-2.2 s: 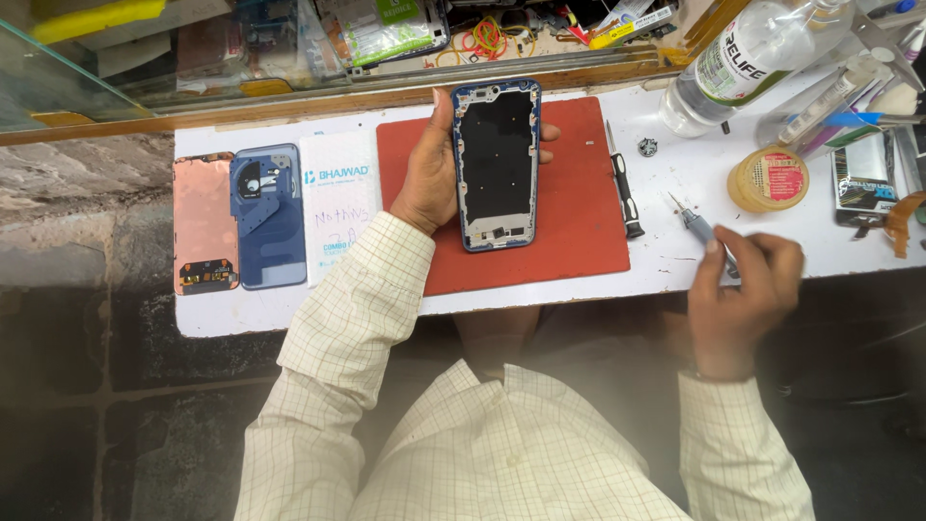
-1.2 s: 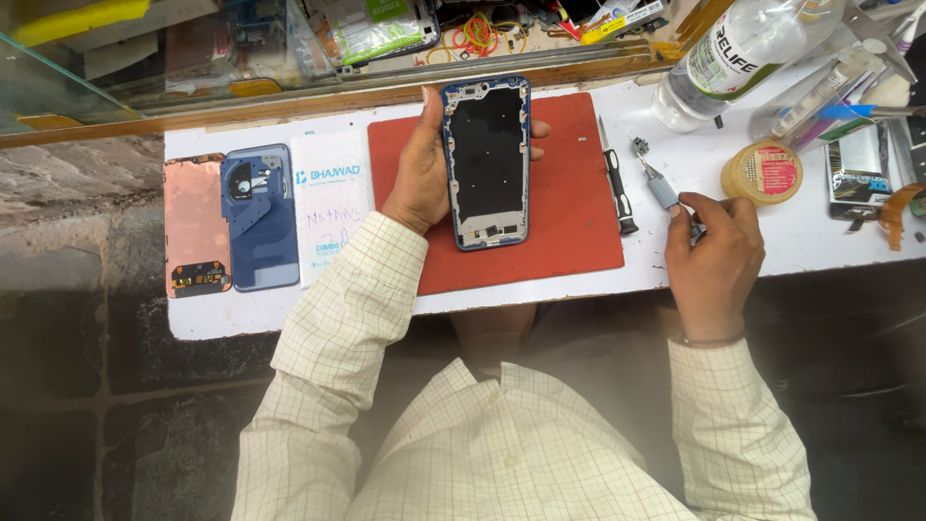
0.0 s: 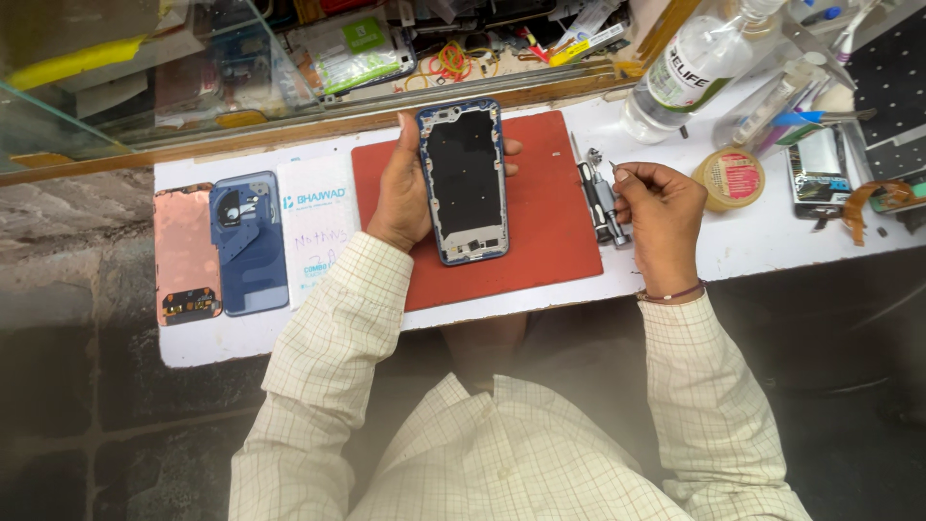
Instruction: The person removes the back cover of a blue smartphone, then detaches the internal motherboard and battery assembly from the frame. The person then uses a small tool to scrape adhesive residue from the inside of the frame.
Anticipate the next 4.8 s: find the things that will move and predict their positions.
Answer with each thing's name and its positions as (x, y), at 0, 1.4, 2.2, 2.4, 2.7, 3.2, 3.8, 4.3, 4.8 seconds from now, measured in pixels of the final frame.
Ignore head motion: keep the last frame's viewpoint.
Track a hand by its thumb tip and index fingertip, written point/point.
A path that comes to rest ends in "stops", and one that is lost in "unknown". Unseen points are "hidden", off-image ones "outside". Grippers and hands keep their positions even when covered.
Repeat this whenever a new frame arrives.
small thin metal scraper blade: (613, 168) hidden hidden hidden hidden (479, 127) (470, 126) hidden hidden
left hand: (399, 116)/(490, 115) (383, 117)/(471, 118) (399, 116)/(484, 112) (401, 115)/(471, 88) (398, 122)/(463, 88) (406, 123)/(466, 101) stops
right hand: (620, 176)/(618, 171) (768, 189)/(773, 178) unknown

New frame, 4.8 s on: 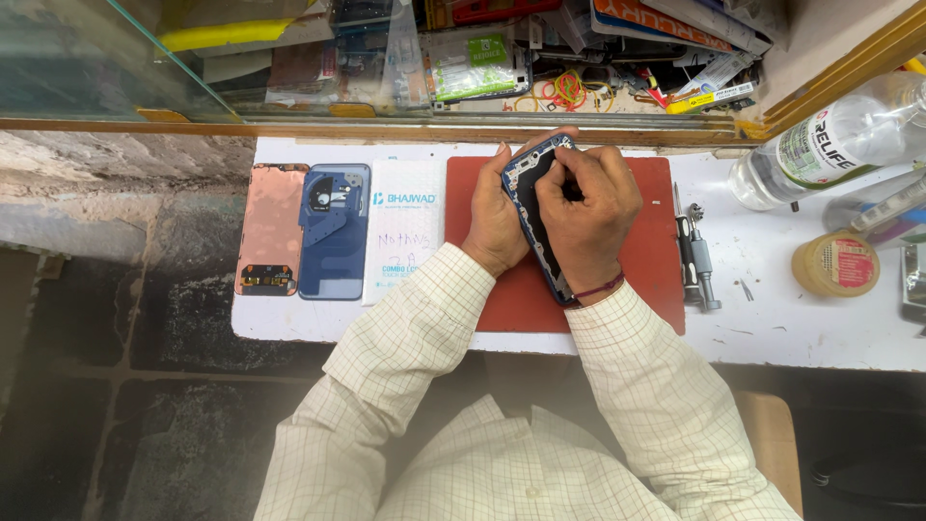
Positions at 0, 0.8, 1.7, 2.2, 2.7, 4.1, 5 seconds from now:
right hand: (555, 166)/(559, 151) (554, 165)/(555, 155) (555, 165)/(559, 151) (555, 165)/(558, 152) (559, 162)/(565, 150) (553, 166)/(557, 154) (516, 192)/(518, 177)

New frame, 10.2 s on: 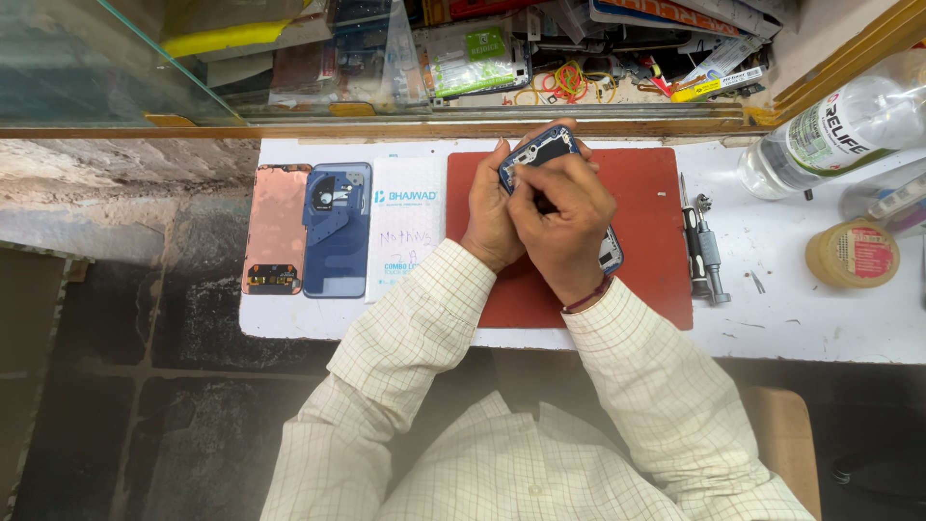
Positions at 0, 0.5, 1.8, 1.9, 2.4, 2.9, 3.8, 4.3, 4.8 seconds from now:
right hand: (521, 179)/(522, 165) (519, 183)/(520, 168) (527, 186)/(519, 172) (528, 184)/(522, 170) (540, 175)/(540, 161) (538, 174)/(537, 161) (536, 175)/(538, 161) (531, 178)/(533, 165) (528, 180)/(530, 165)

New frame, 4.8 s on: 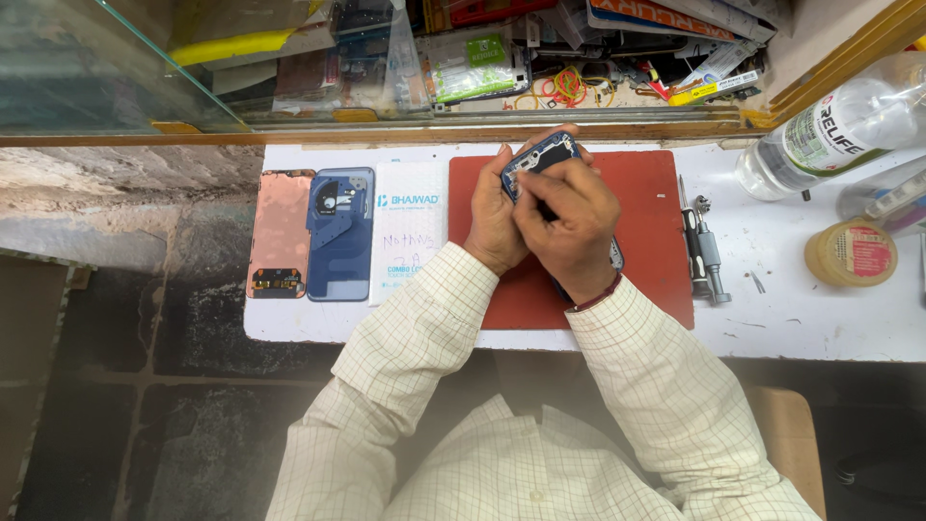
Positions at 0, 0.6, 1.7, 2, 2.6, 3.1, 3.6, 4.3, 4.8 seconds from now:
small thin metal scraper blade: (517, 174) (534, 162) (547, 159) (552, 150) (544, 156) (524, 156) (516, 161) hidden hidden
left hand: (502, 146)/(567, 131) (501, 145)/(566, 130) (493, 115)/(563, 117) (525, 133)/(543, 116) (489, 115)/(547, 125) (503, 126)/(574, 121) (505, 128)/(577, 119) stops
right hand: (527, 184)/(529, 170) (538, 179)/(539, 165) (558, 170)/(559, 161) (556, 161)/(557, 153) (547, 166)/(549, 162) (526, 168)/(531, 158) (518, 173)/(522, 164) (525, 166)/(530, 159) (524, 169)/(529, 161)

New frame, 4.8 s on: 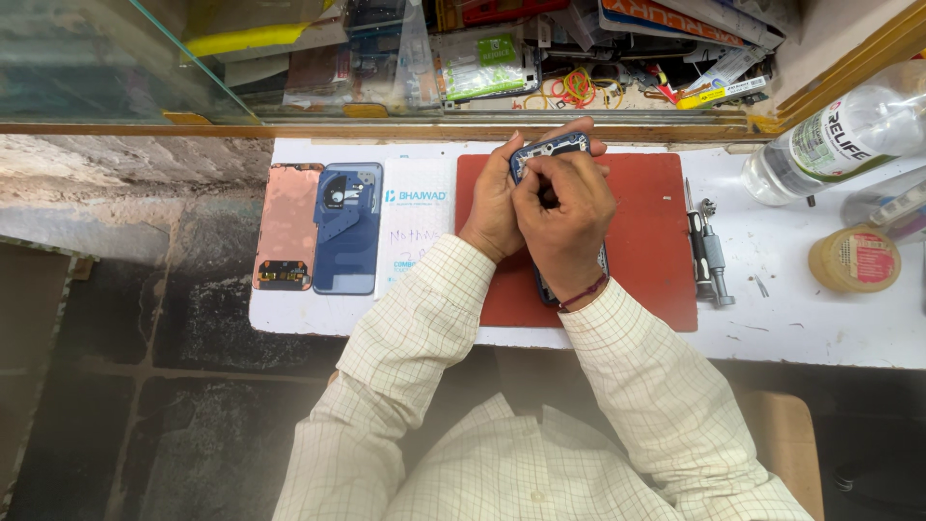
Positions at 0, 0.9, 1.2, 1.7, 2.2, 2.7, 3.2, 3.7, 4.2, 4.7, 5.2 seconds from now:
blue smartphone frame with black inner panel: (560, 217) (559, 216) (558, 216) (563, 219) (571, 218) (576, 221) (577, 223) (593, 203) (559, 214) (556, 225) (561, 225)
left hand: (515, 133)/(584, 121) (515, 133)/(581, 119) (514, 134)/(581, 120) (518, 130)/(570, 131) (547, 145)/(537, 147) (534, 141)/(544, 144) (545, 149)/(545, 139) (559, 172)/(556, 178) (518, 227)/(521, 222) (520, 222)/(523, 221) (526, 240)/(526, 211)
right hand: (531, 170)/(537, 162) (533, 171)/(539, 163) (524, 176)/(528, 166) (583, 141)/(589, 145) (596, 150)/(600, 151) (605, 153)/(608, 154) (605, 157)/(609, 157) (656, 158)/(660, 156) (630, 198)/(631, 196) (621, 208)/(623, 208) (623, 203)/(625, 199)

